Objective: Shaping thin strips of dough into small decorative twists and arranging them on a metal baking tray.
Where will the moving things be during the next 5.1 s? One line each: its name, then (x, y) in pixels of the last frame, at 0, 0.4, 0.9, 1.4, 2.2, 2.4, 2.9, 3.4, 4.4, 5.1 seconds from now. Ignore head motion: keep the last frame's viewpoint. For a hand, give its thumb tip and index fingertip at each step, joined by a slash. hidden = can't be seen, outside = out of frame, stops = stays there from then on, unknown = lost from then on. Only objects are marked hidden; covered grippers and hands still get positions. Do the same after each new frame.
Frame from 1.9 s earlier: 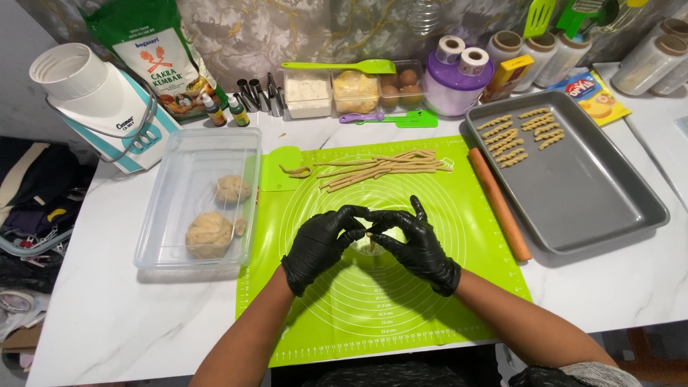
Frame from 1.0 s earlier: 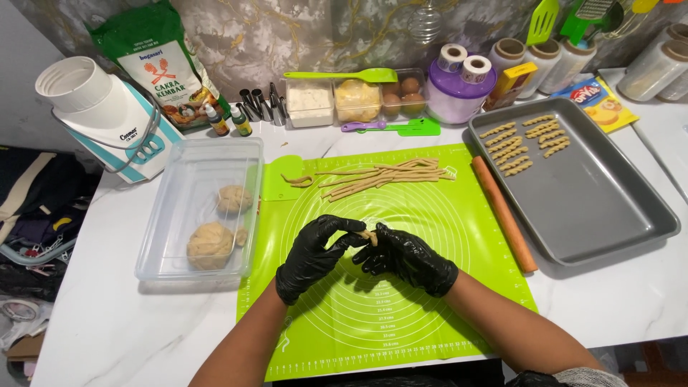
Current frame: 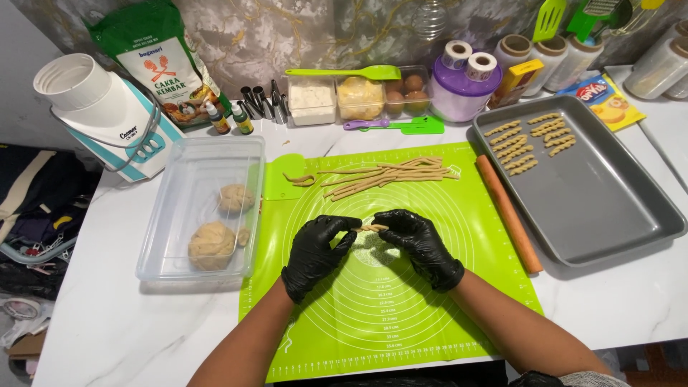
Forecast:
thin dough strip for a twist: (371, 228) (370, 231) (370, 228) (370, 225) (367, 229) (371, 229) (371, 229) (370, 231) (527, 167) (527, 178)
left hand: (355, 233)/(357, 224) (354, 234)/(358, 225) (354, 233)/(357, 222) (357, 233)/(359, 221) (357, 240)/(358, 232) (353, 242)/(356, 236) (354, 236)/(358, 234) (357, 233)/(360, 230) (363, 254)/(369, 235) (363, 256)/(367, 236)
right hand: (377, 233)/(376, 214) (374, 234)/(375, 213) (379, 230)/(378, 217) (382, 224)/(381, 211) (377, 231)/(377, 221) (378, 232)/(378, 217) (379, 231)/(379, 215) (377, 225)/(376, 216) (533, 155)/(533, 146) (536, 165)/(535, 158)

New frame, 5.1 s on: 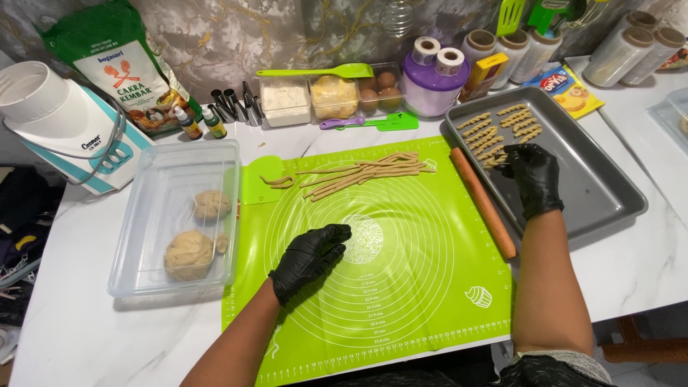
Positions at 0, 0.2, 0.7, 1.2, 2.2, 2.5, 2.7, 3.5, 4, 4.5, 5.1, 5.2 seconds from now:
thin dough strip for a twist: hidden hidden hidden hidden (364, 212) (357, 229) (367, 231) (355, 221) (357, 226) (354, 225) stops
left hand: (347, 253)/(350, 233) (347, 252)/(350, 233) (348, 252)/(352, 235) (348, 250)/(352, 234) (357, 241)/(342, 197) (342, 243)/(348, 221) (341, 244)/(347, 233) (366, 246)/(352, 210) (376, 270)/(357, 225) (372, 253)/(352, 211) (368, 251)/(348, 209) (373, 264)/(351, 218)
right hand: (508, 153)/(506, 147) (501, 159)/(503, 153) (501, 166)/(511, 153) (443, 171)/(438, 153) (381, 208)/(377, 201) (379, 224)/(378, 215) (389, 235)/(387, 220) (360, 247)/(356, 210) (368, 267)/(358, 225) (361, 252)/(353, 213) (359, 249)/(353, 210) (364, 258)/(355, 220)

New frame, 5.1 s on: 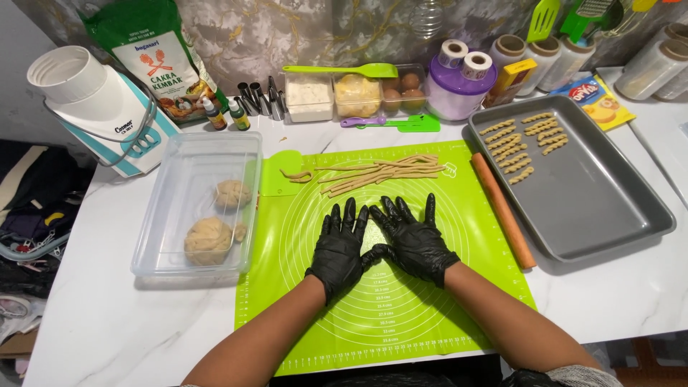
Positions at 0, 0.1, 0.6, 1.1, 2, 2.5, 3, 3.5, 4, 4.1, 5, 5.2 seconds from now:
thin dough strip for a twist: (368, 223) (368, 222) (368, 217) (367, 214) (369, 218) (383, 227) (383, 230) (379, 237) (384, 241) stops
left hand: (383, 251)/(365, 207) (387, 264)/(368, 217) (374, 249)/(360, 208) (367, 245)/(353, 205) (326, 241)/(338, 219) (372, 265)/(367, 258) (374, 294)/(369, 276) (360, 277)/(360, 266) (383, 287)/(388, 272) (376, 279)/(380, 271) (378, 288)/(378, 280) (387, 298)/(392, 276)
right hand: (374, 248)/(371, 209) (378, 258)/(372, 219) (374, 250)/(374, 210) (371, 248)/(377, 207) (396, 222)/(398, 212) (401, 205)/(396, 196) (403, 216)/(391, 203) (408, 220)/(390, 199) (379, 222)/(364, 200) (389, 219)/(374, 195) (395, 212)/(384, 198) (383, 219)/(366, 204)

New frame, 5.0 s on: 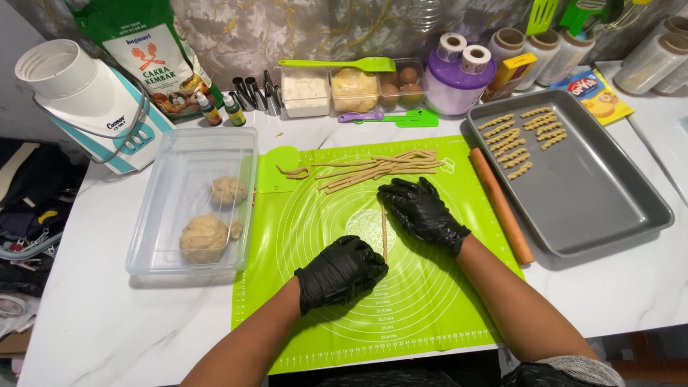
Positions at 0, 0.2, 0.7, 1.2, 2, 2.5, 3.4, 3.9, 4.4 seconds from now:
thin dough strip for a twist: (384, 232) (383, 236) (386, 234) (387, 234) (391, 236) (389, 234) (391, 212) (393, 230) (377, 219)
left hand: (376, 285)/(375, 277) (384, 295)/(390, 273) (371, 248)/(377, 246) (375, 214)/(384, 194) (359, 214)/(370, 204) (359, 210)/(365, 201) (385, 214)/(387, 206) (390, 230)/(391, 217) (368, 211)/(368, 202)
right hand: (392, 208)/(381, 195) (380, 216)/(363, 200) (395, 220)/(391, 185) (371, 271)/(381, 193) (409, 276)/(372, 218) (409, 273)/(393, 267) (388, 217)/(387, 203) (387, 225)/(381, 197) (384, 220)/(371, 227)

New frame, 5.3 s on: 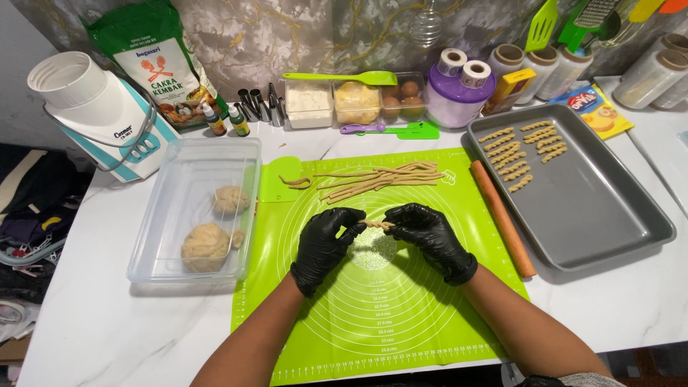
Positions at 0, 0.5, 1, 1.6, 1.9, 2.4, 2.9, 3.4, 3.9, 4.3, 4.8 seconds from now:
thin dough strip for a twist: (376, 225) (377, 225) (376, 225) (377, 225) (377, 224) (376, 227) (379, 226) (495, 175) (519, 189) stops
left hand: (363, 225)/(362, 217) (365, 225)/(363, 219) (366, 225)/(361, 220) (364, 228)/(363, 223) (364, 227)/(366, 222) (362, 225)/(364, 223) (367, 230)/(368, 221) (373, 249)/(371, 242) (369, 247)/(374, 235) stops
right hand: (385, 229)/(386, 213) (386, 231)/(388, 211) (383, 229)/(382, 213) (386, 227)/(386, 209) (386, 226)/(386, 210) (384, 229)/(384, 215) (391, 224)/(389, 212) (494, 178)/(496, 166) (531, 180)/(529, 175) (533, 187)/(530, 179) (528, 187)/(533, 176)

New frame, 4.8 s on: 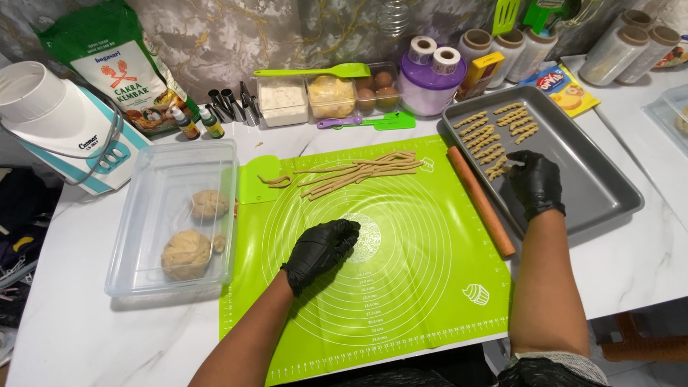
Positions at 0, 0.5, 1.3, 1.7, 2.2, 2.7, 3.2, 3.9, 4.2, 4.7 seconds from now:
thin dough strip for a twist: hidden (384, 175) (387, 178) (379, 198) (362, 224) (372, 225) (364, 214) (361, 209) (360, 207) (363, 212)
left hand: (353, 239)/(358, 225) (312, 207)/(317, 198) (314, 211)/(317, 195) (347, 225)/(348, 197) (353, 237)/(361, 219) (366, 262)/(370, 221) (369, 242)/(361, 204) (374, 250)/(360, 209) (363, 232)/(351, 196) (373, 254)/(355, 211)
right hand: (505, 167)/(510, 156) (413, 189)/(405, 175) (409, 187)/(411, 178) (393, 198)/(394, 187) (374, 224)/(372, 213) (383, 240)/(374, 223) (368, 234)/(362, 203) (372, 245)/(366, 212) (362, 228)/(360, 193) (365, 237)/(365, 199)

